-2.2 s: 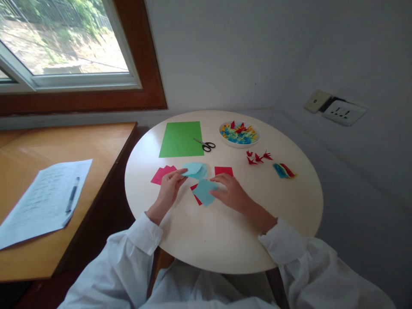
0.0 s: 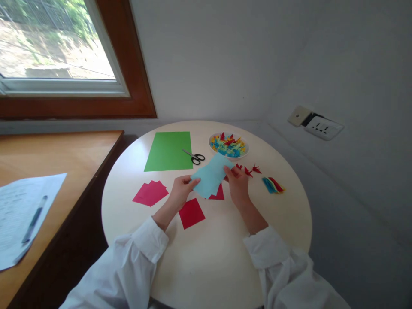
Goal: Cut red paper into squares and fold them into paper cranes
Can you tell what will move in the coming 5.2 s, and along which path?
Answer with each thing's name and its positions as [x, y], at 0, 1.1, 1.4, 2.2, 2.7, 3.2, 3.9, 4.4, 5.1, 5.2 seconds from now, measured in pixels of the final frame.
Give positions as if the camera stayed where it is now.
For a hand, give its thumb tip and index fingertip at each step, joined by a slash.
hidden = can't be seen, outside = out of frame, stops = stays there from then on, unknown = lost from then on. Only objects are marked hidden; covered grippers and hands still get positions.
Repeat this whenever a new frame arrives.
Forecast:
stack of light blue paper squares: [211, 176] [208, 177] [206, 176] [209, 176] [205, 176] [206, 177] [203, 179] [207, 175] stops
left hand: [203, 178]/[199, 184] [199, 178]/[194, 172] [197, 175]/[192, 170] [198, 177]/[192, 170] [198, 176]/[190, 168] [200, 179]/[198, 174] [199, 177]/[197, 175] [198, 177]/[196, 172] [201, 180]/[200, 177] [200, 180]/[199, 177]
right hand: [225, 167]/[227, 173] [233, 166]/[233, 164] [221, 174]/[213, 172] [230, 168]/[230, 159] [213, 174]/[212, 178] [218, 172]/[218, 178] [213, 178]/[213, 181] [228, 172]/[224, 165] [213, 175]/[222, 185] [216, 173]/[224, 184]

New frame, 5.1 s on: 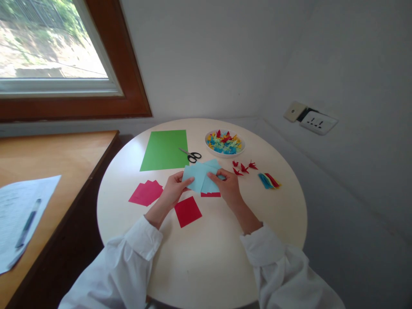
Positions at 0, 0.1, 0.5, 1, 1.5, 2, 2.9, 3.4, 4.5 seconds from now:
stack of light blue paper squares: [202, 176] [202, 176] [201, 174] [200, 177] [201, 174] [198, 176] [197, 175] [186, 172] [189, 173]
left hand: [196, 178]/[196, 175] [196, 178]/[194, 175] [193, 176]/[193, 172] [194, 176]/[194, 174] [191, 174]/[193, 173] [192, 175]/[191, 173] [193, 175]/[185, 169] [182, 175]/[180, 169] [187, 177]/[187, 171]
right hand: [208, 172]/[218, 182] [211, 170]/[220, 181] [217, 170]/[216, 162] [209, 174]/[208, 177] [216, 169]/[217, 173] [211, 175]/[206, 175] [204, 174]/[210, 160] [192, 175]/[190, 158] [196, 177]/[191, 166]

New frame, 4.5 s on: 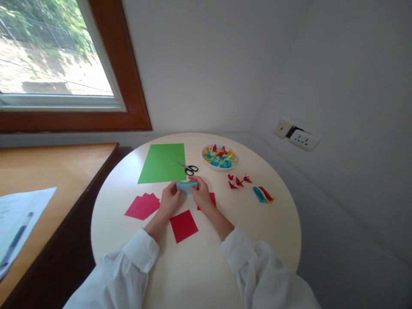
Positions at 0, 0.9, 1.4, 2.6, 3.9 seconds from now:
stack of light blue paper squares: [187, 186] [119, 192] [126, 196] [121, 198] [127, 197]
red paper square: [183, 226] [181, 227] [186, 226] [210, 205] [208, 205]
stack of pinkish-red paper squares: [142, 206] [142, 206] [142, 206] [142, 206] [124, 213]
left hand: [184, 191]/[185, 184] [122, 193]/[122, 190] [127, 197]/[125, 196] [122, 200]/[120, 193] [126, 195]/[121, 185]
right hand: [193, 190]/[188, 179] [183, 237]/[178, 214] [186, 230]/[181, 220] [213, 208]/[211, 197] [209, 212]/[205, 201]

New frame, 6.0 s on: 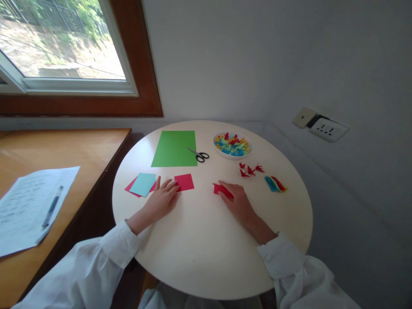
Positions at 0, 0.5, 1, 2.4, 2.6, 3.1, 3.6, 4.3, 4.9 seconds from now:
red paper square: [223, 191] [214, 197] [210, 190] [214, 187] stops
left hand: [178, 195]/[183, 191] [203, 194]/[207, 188] [203, 190]/[205, 193] [206, 194]/[212, 195] stops
right hand: [221, 192]/[217, 182] [212, 199]/[207, 191] [213, 199]/[210, 188] [219, 185]/[216, 185] [219, 186]/[215, 185] [218, 185]/[215, 186] [217, 183]/[214, 185] stops

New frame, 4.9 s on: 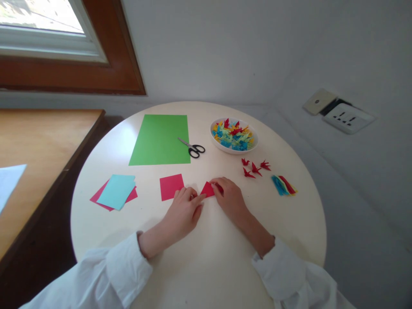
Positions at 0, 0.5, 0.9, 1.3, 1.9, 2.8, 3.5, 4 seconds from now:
left hand: [200, 204]/[207, 197] [202, 206]/[209, 198] [213, 219]/[216, 203] [212, 219]/[215, 205] [215, 215]/[212, 197] [214, 214]/[213, 196] [213, 211]/[214, 195] [196, 213]/[200, 199]
right hand: [215, 185]/[209, 185] [214, 184]/[209, 185] [215, 185]/[209, 185] [215, 185]/[209, 185] [215, 185]/[211, 180] [215, 185]/[213, 178] [222, 202]/[212, 196] [215, 205]/[209, 197]

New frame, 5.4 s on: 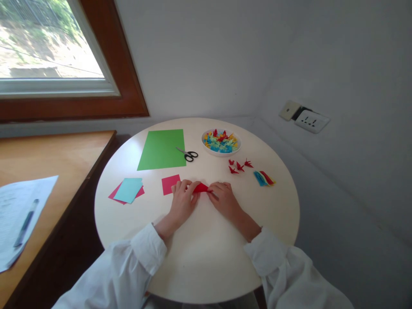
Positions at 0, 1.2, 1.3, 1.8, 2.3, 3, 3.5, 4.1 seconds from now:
left hand: [195, 191]/[199, 183] [199, 198]/[202, 198] [201, 199]/[202, 197] [196, 195]/[199, 195] [193, 197]/[196, 195] [193, 195]/[198, 194] [194, 197]/[201, 196] [195, 198]/[202, 198]
right hand: [209, 192]/[207, 194] [218, 191]/[209, 189] [216, 192]/[208, 190] [213, 192]/[209, 194] [211, 188]/[208, 182] [210, 187]/[211, 185] [207, 186]/[207, 186] [206, 186]/[206, 187]

